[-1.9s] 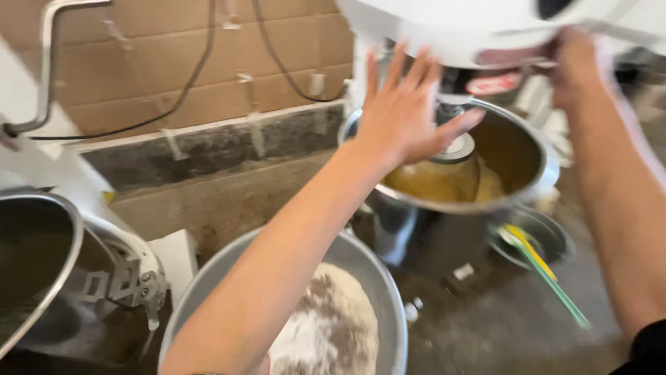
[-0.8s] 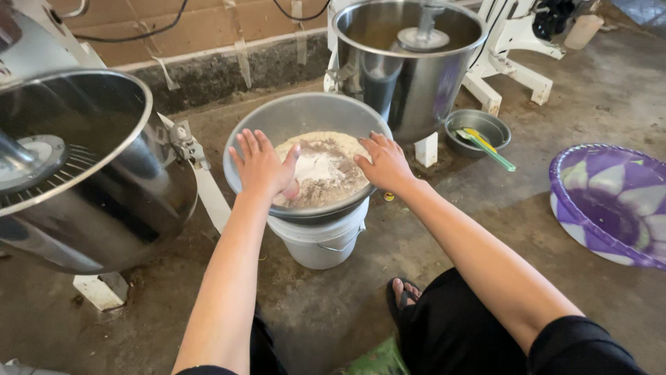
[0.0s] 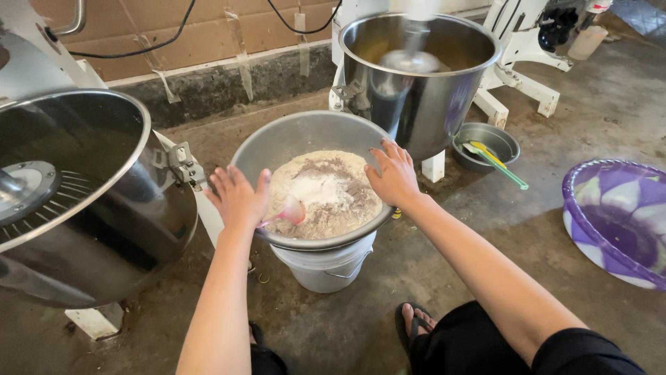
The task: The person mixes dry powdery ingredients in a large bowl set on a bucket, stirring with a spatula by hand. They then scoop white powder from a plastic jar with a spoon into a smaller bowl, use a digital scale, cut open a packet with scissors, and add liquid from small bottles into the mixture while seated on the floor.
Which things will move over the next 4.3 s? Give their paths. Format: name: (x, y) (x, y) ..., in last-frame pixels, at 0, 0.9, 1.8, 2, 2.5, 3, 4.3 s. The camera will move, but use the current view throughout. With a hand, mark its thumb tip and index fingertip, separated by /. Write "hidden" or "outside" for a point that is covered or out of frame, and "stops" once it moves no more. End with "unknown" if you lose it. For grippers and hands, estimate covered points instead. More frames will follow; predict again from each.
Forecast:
pink plastic rice paddle: (289, 214) (289, 214) (320, 213) (329, 197) (355, 164) (361, 188) (318, 201)
grey basin of flour mix: (314, 178) (318, 177) (324, 176) stops
left hand: (266, 170)/(227, 164) (261, 173)/(223, 168) (259, 168)/(230, 167) (265, 168)/(234, 165) (271, 171)/(241, 164) (272, 173)/(240, 165) (277, 171)/(246, 165)
right hand: (366, 167)/(371, 148) (397, 144)/(403, 142) (310, 214)/(307, 220) (355, 195)/(345, 193) (373, 165)/(373, 161) (360, 187)/(374, 184) (343, 192)/(342, 201)

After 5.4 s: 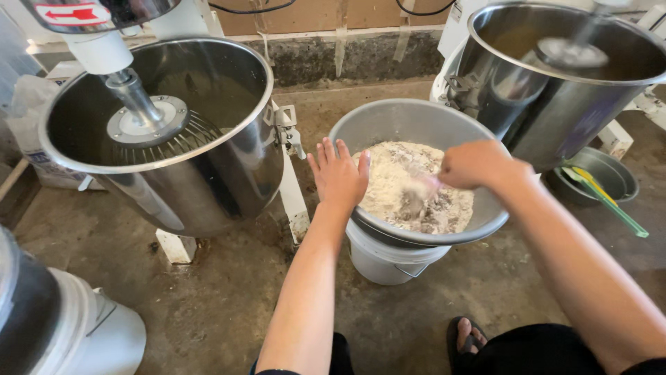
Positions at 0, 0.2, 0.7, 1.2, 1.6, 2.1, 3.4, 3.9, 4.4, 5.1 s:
pink plastic rice paddle: (427, 181) (421, 169) (442, 210) (419, 169) (404, 183) (384, 202) (393, 209) (398, 140) (413, 206) (432, 155)
right hand: (444, 181)/(452, 182) (453, 170)/(448, 167) (449, 221)/(456, 219) (438, 162)/(439, 167) (424, 158)/(430, 158) (416, 195)/(395, 192) (404, 205)/(411, 214) (423, 148)/(429, 151) (436, 202)/(434, 197) (441, 161)/(452, 160)

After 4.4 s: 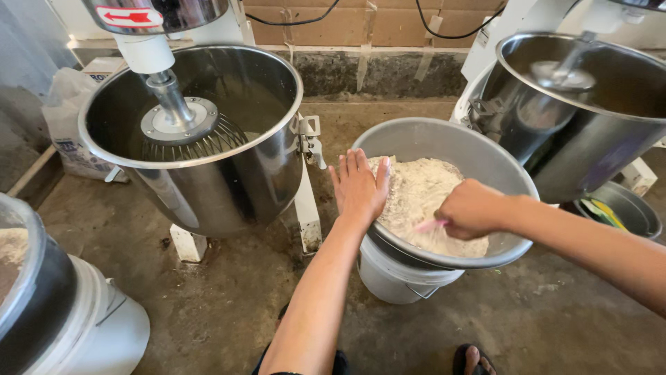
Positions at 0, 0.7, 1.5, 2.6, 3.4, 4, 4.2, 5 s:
pink plastic rice paddle: (428, 226) (449, 176) (404, 203) (400, 217) (412, 205) (420, 197) (433, 171) (402, 208)
right hand: (451, 224)/(450, 219) (458, 182)/(469, 183) (417, 197)/(412, 205) (429, 213)/(426, 208) (480, 234)/(490, 229) (446, 181)/(449, 191) (447, 170)/(455, 169) (426, 205)/(416, 198)

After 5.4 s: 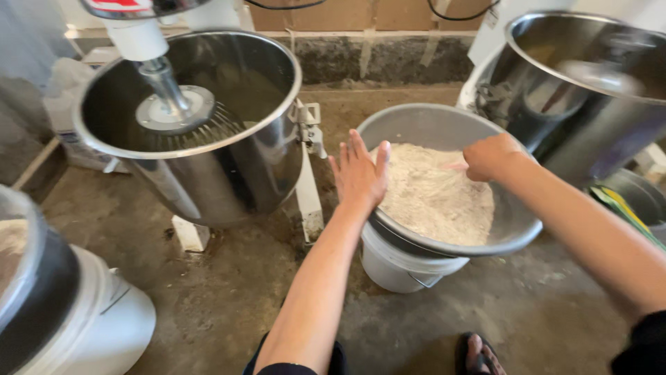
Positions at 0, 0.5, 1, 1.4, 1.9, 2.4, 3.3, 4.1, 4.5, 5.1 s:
pink plastic rice paddle: (457, 167) (450, 237) (470, 212) (476, 197) (460, 182) (444, 167) (398, 191) (469, 180) (453, 178) (429, 174)
right hand: (473, 173)/(478, 171) (447, 230)/(470, 233) (508, 202)/(510, 202) (498, 204)/(506, 203) (420, 221)/(427, 233) (460, 163)/(472, 170) (410, 185)/(404, 179) (489, 190)/(489, 185) (474, 240)/(480, 241) (451, 171)/(447, 180)

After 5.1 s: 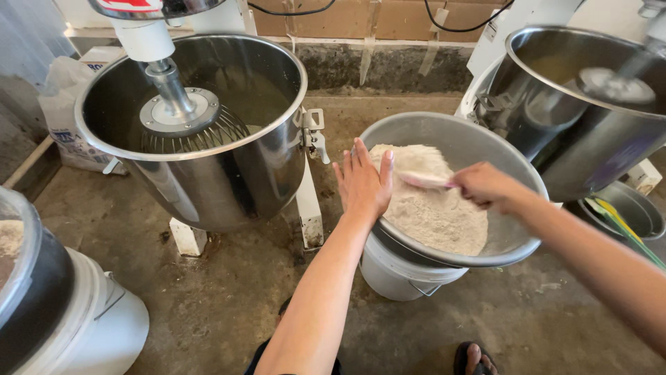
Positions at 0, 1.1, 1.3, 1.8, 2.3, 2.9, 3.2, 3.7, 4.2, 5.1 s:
pink plastic rice paddle: (429, 182) (452, 174) (458, 165) (446, 186) (461, 169) (255, 141) (104, 157) (25, 220) (66, 219) (16, 243)
grey basin of flour mix: (451, 189) (458, 192) (464, 194) (466, 195) (468, 200) (463, 306) (463, 306) hidden hidden hidden
grey basin of flour mix: (10, 262) (10, 262) (10, 262) (10, 262) (10, 262) (10, 262) (10, 262) outside outside outside
left hand: (390, 154)/(355, 139) (382, 155)/(347, 138) (385, 157)/(350, 136) (388, 163)/(355, 143) (392, 169)/(360, 144) (220, 159)/(174, 144) (84, 206)/(13, 210) (12, 310)/outside outside outside
right hand: (450, 179)/(447, 189) (476, 187)/(483, 192) (481, 193)/(488, 194) (469, 204)/(476, 203) (477, 192)/(482, 189) (306, 151)/(300, 166) (168, 163)/(181, 184) (56, 212)/(68, 204) (97, 226)/(105, 220) (27, 219)/(46, 217)

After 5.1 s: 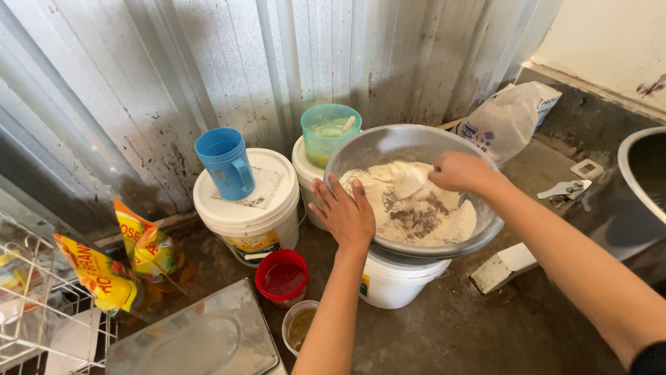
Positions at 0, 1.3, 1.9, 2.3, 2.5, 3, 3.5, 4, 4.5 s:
pink plastic rice paddle: (415, 183) (430, 182) (428, 182) (426, 183) (409, 172) (394, 221) (399, 177) (437, 232) (389, 191)
right hand: (435, 176)/(440, 182) (445, 186)/(450, 187) (403, 227)/(403, 237) (431, 180)/(435, 186) (426, 186)/(423, 184) (413, 223)/(415, 219) (420, 182)/(419, 185) (442, 238)/(456, 240) (401, 190)/(394, 197)

